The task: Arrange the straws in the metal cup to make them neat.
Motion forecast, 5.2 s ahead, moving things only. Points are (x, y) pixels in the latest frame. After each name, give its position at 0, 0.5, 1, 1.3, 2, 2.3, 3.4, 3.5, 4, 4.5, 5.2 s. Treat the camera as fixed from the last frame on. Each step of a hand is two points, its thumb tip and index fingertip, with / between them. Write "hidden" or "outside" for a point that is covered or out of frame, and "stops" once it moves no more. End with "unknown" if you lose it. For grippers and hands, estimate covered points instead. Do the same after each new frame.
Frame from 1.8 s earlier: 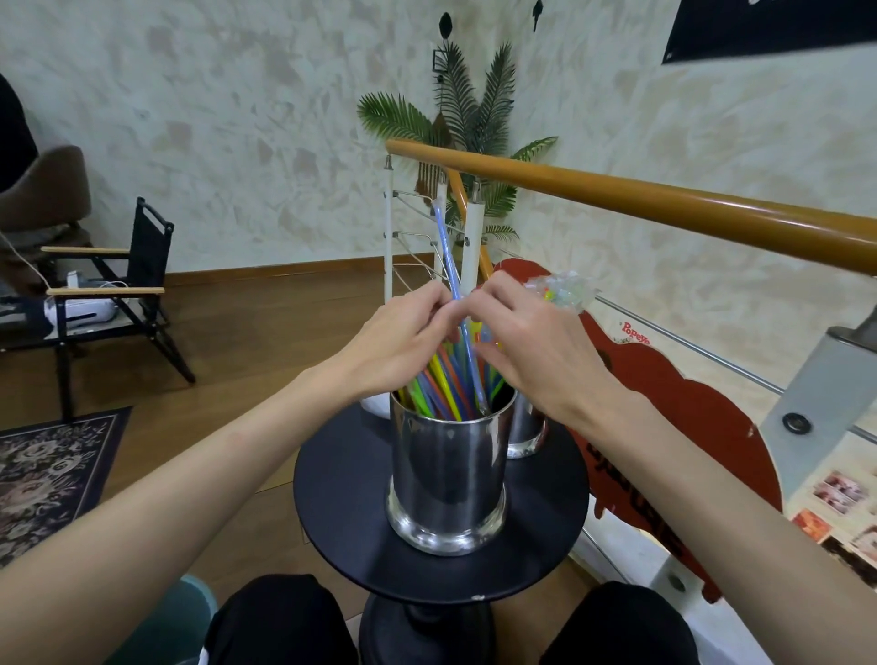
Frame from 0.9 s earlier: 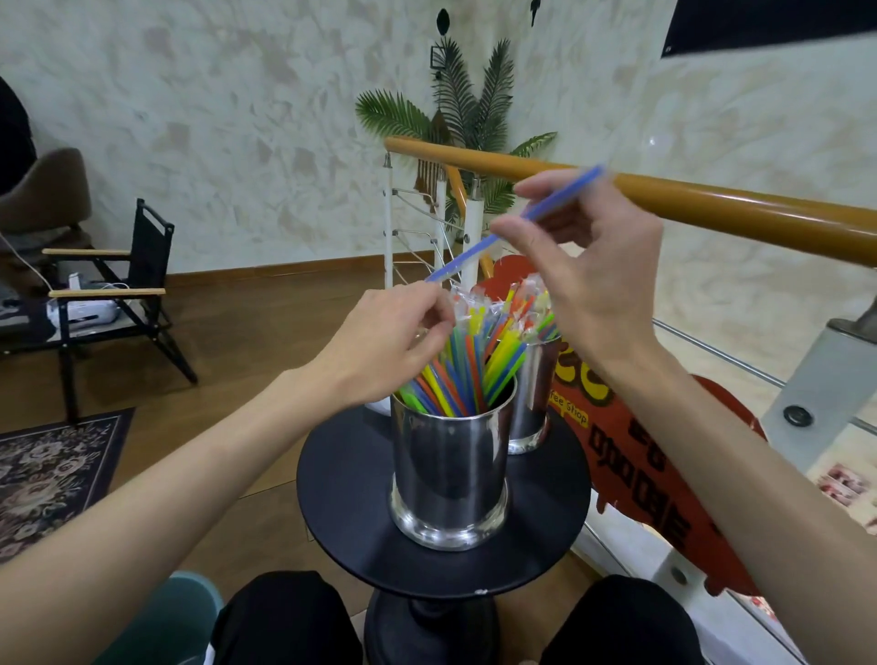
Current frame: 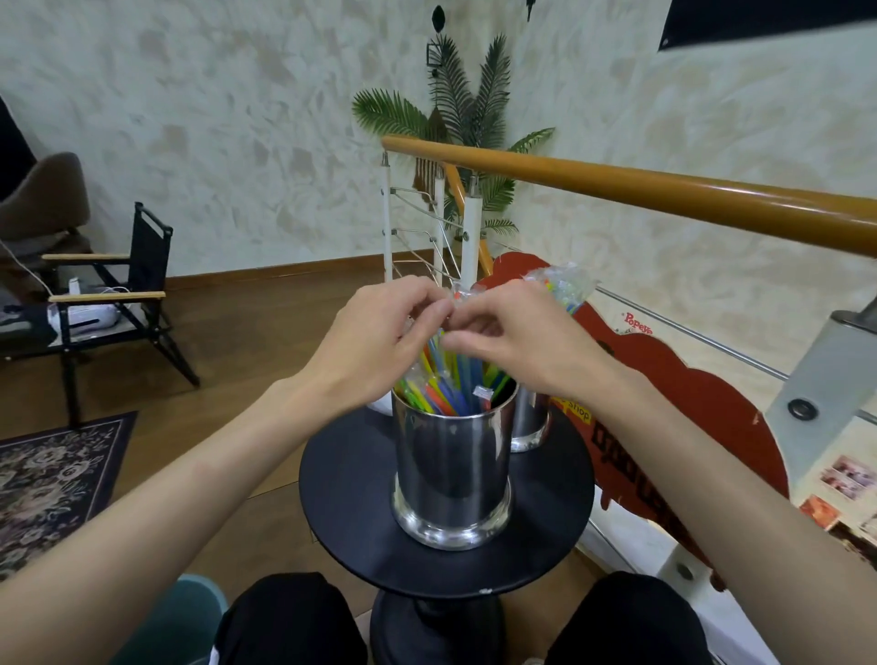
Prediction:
bunch of colorful wrapped straws: (452, 373) (472, 356) (473, 365) (473, 366) (462, 374) (458, 371) (454, 363) (453, 364) (452, 371) (446, 372) (452, 364)
blue wrapped straw: hidden hidden hidden hidden hidden hidden hidden hidden (487, 343) (476, 351) (491, 266)
left hand: (443, 301)/(448, 315) (510, 403)/(480, 320) (449, 353)/(478, 344) (465, 339)/(485, 339) (498, 329)/(478, 329) (486, 320)/(478, 301) (469, 330)/(479, 285) (464, 330)/(478, 286) (479, 366)/(484, 285) (479, 339)/(474, 318) (422, 340)/(447, 345)
right hand: (440, 338)/(444, 340) (562, 350)/(547, 322) (498, 365)/(514, 355) (498, 356)/(504, 351) (484, 347)/(491, 337) (485, 331)/(493, 321) (484, 354)/(498, 343) (477, 355)/(495, 344) (477, 365)/(495, 329) (461, 366)/(490, 342) (500, 258)/(480, 221)

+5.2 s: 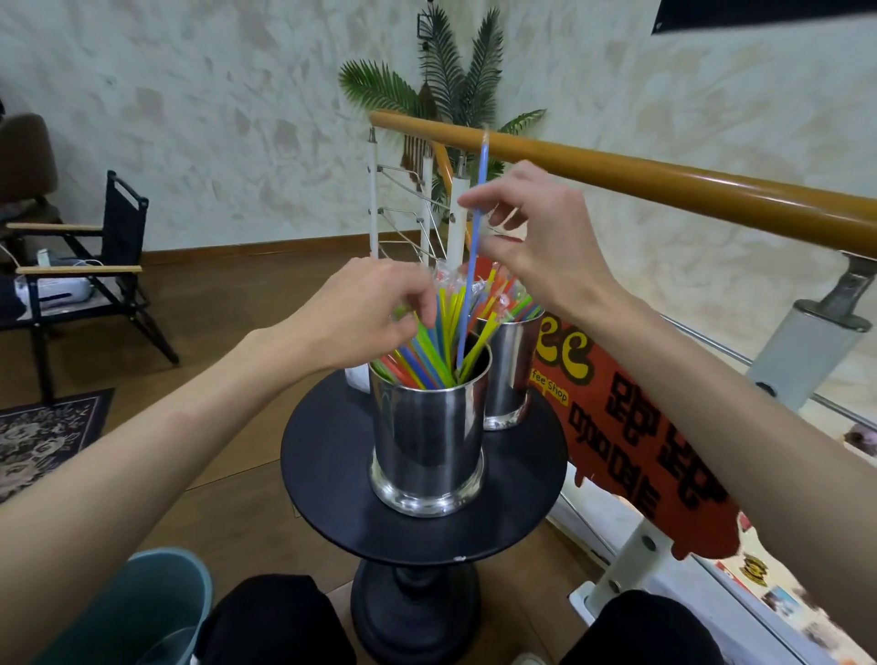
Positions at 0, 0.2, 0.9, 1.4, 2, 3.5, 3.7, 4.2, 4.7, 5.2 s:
bunch of colorful wrapped straws: (433, 343) (435, 343) (423, 344) (429, 346) (435, 344) (420, 335) (418, 334) (407, 343) (432, 328) (437, 330)
blue wrapped straw: (474, 247) (493, 185) (459, 263) (441, 316) hidden hidden hidden hidden hidden hidden
left hand: (404, 319)/(428, 324) (409, 318)/(431, 324) (458, 233)/(447, 202) (446, 299)/(459, 271) (443, 317)/(435, 326) (432, 292)/(418, 297) (425, 247)/(413, 263) (434, 290)/(441, 291) (445, 346)/(417, 323) (444, 329)/(420, 328)
right hand: (483, 239)/(464, 201) (463, 202)/(464, 211) (436, 344)/(465, 319) (457, 346)/(456, 299) (482, 345)/(480, 324) (455, 343)/(461, 340) (456, 299)/(468, 305) (419, 340)/(433, 339) (443, 356)/(471, 338) (470, 327)/(487, 327)

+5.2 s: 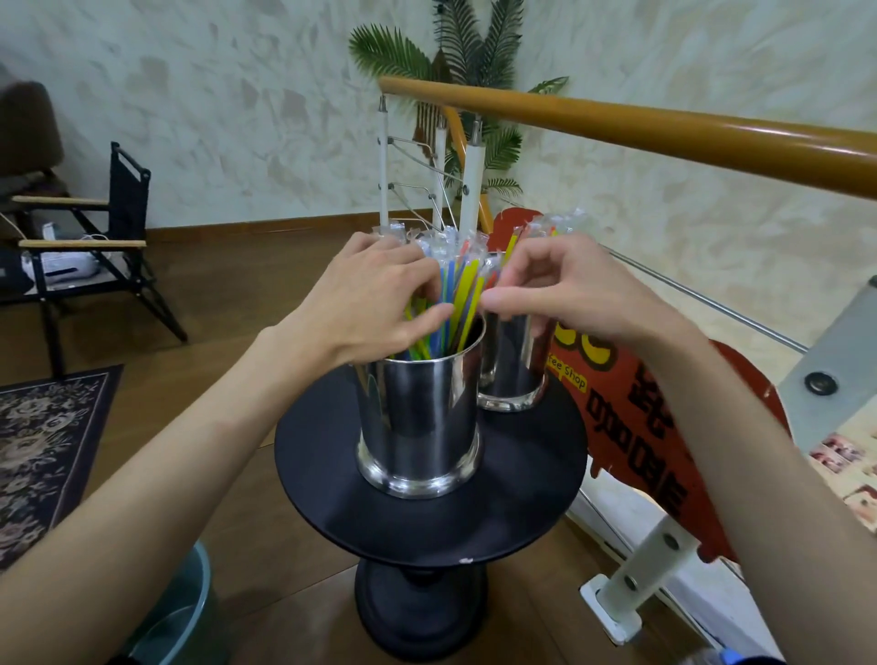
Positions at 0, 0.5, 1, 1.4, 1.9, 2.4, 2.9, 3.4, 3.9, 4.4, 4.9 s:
bunch of colorful wrapped straws: (444, 304) (439, 301) (432, 299) (426, 318) (426, 314) (426, 314) (423, 309) (424, 319) (423, 320) (414, 316) (415, 304)
small bundle of blue and red straws: hidden hidden hidden hidden (472, 288) (466, 300) (473, 274) (467, 237) (461, 221) (490, 188) (486, 143)
left hand: (451, 304)/(424, 303) (459, 321)/(446, 299) (466, 341)/(460, 332) (466, 283)/(457, 289) (457, 260)/(451, 271) (455, 272)/(446, 277) (426, 265)/(430, 255) (476, 288)/(431, 299) (464, 263)/(427, 289) (420, 256)/(408, 264) (425, 242)/(424, 223)
right hand: (482, 302)/(502, 302) (461, 311)/(483, 298) (458, 293)/(480, 296) (459, 272)/(470, 273) (465, 262)/(471, 266) (456, 293)/(462, 285) (472, 252)/(477, 255) (465, 198)/(468, 201) (472, 257)/(437, 226) (493, 179)/(484, 161) (490, 153)/(499, 143)

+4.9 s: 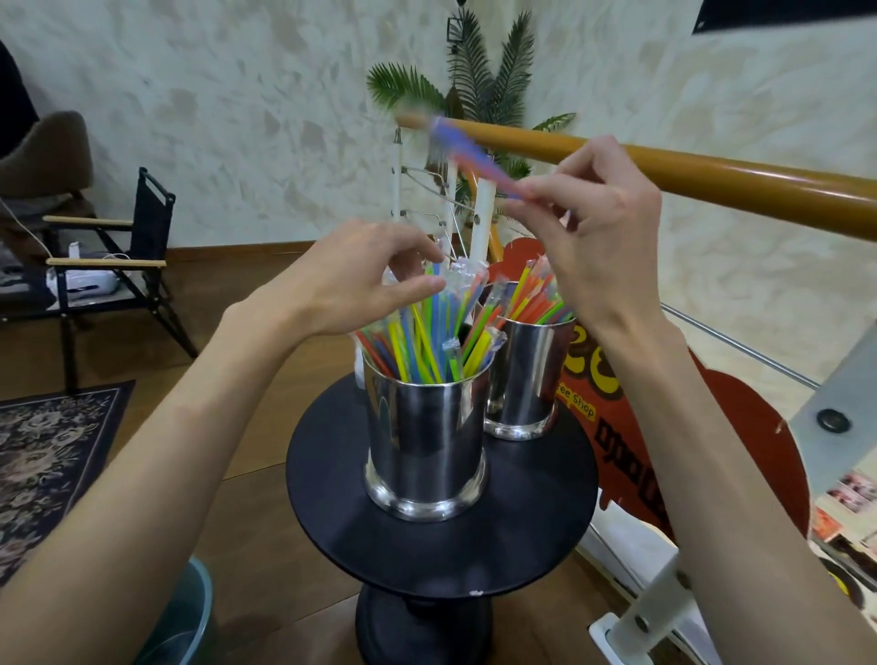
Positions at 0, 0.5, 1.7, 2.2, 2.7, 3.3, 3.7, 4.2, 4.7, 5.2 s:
small bundle of blue and red straws: (504, 185) (432, 287) hidden hidden hidden hidden hidden hidden hidden hidden
left hand: (444, 275)/(443, 256) (454, 220)/(432, 141) (472, 389)/(460, 342) (465, 289)/(456, 288) (459, 301)/(444, 306) (451, 310)/(441, 312) (451, 289)/(433, 295) (467, 309)/(445, 305) (463, 301)/(447, 300) (456, 291)/(447, 287)
right hand: (508, 195)/(517, 185) (418, 325)/(455, 326) (467, 342)/(472, 330) (465, 283)/(476, 266) (458, 298)/(460, 287) (462, 314)/(450, 294) (461, 319)/(450, 294) (459, 308)/(456, 281) (461, 319)/(473, 282) (471, 312)/(470, 277)

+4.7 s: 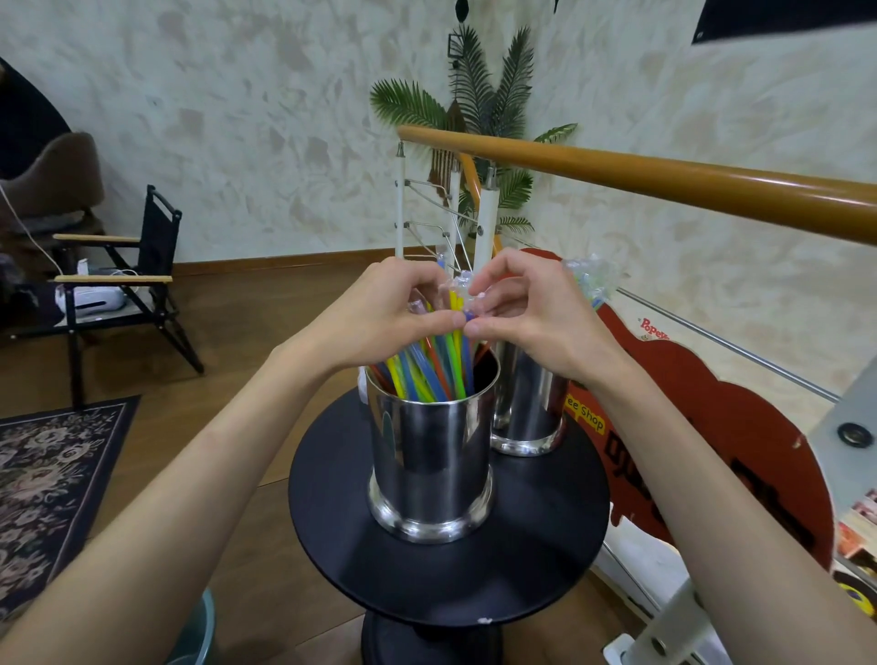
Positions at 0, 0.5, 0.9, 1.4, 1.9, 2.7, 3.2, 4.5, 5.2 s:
small bundle of yellow and blue straws: hidden hidden (447, 333) (445, 323) (446, 308) (495, 239) (506, 191) (427, 333) hidden
left hand: (467, 316)/(451, 315) (460, 306)/(451, 302) (453, 297)/(448, 293) (451, 286)/(444, 285) (452, 267)/(441, 270) (424, 300)/(438, 309) (427, 293)/(443, 292) (444, 306)/(445, 275) (487, 341)/(462, 328)
right hand: (465, 335)/(477, 296) (475, 327)/(474, 292) (482, 326)/(474, 292) (471, 316)/(465, 314) (473, 315)/(440, 325) (503, 217)/(489, 201) (458, 246)/(488, 279) (440, 388)/(448, 388) (457, 285)/(472, 278)

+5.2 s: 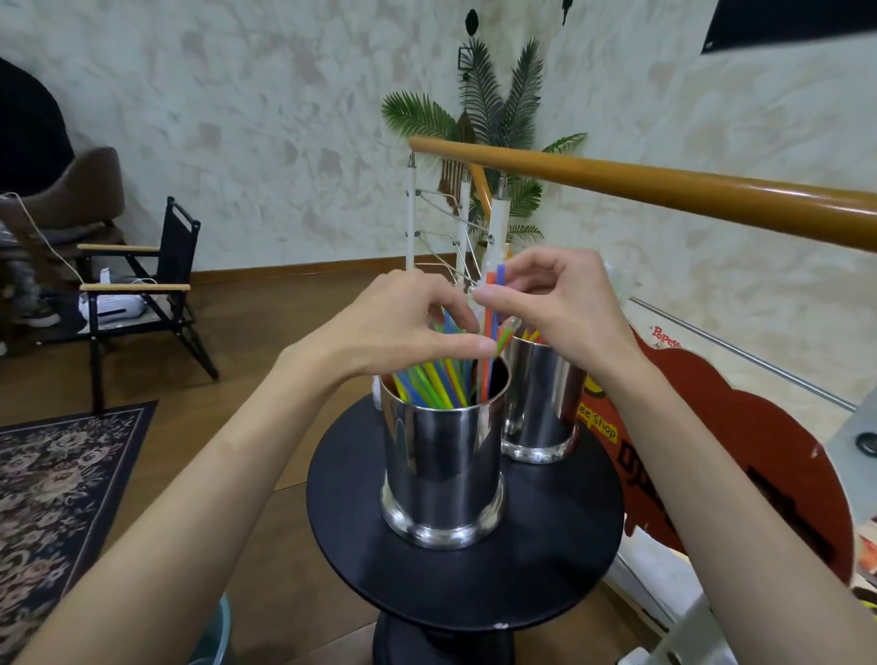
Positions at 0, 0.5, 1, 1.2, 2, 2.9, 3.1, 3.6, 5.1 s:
bunch of colorful wrapped straws: (441, 367) (442, 365) (431, 358) (434, 356) (464, 359) (455, 360) (452, 362) (447, 366) (443, 363)
pair of orange and blue straws: (491, 336) (471, 335) (437, 338) (430, 352) hidden hidden hidden hidden hidden
left hand: (504, 348)/(478, 336) (490, 342)/(467, 322) (463, 275)/(426, 321) (447, 317)/(430, 287) (460, 327)/(462, 296) (494, 338)/(479, 338) (433, 329)/(450, 316) (487, 326)/(462, 325) (491, 317)/(472, 328)
right hand: (474, 294)/(488, 287) (465, 319)/(476, 306) (438, 376)/(453, 363) (432, 379)/(451, 374) (510, 350)/(527, 351) (491, 336)/(500, 333) (490, 315)/(495, 312) (474, 320)/(480, 314) (503, 369)/(471, 345)

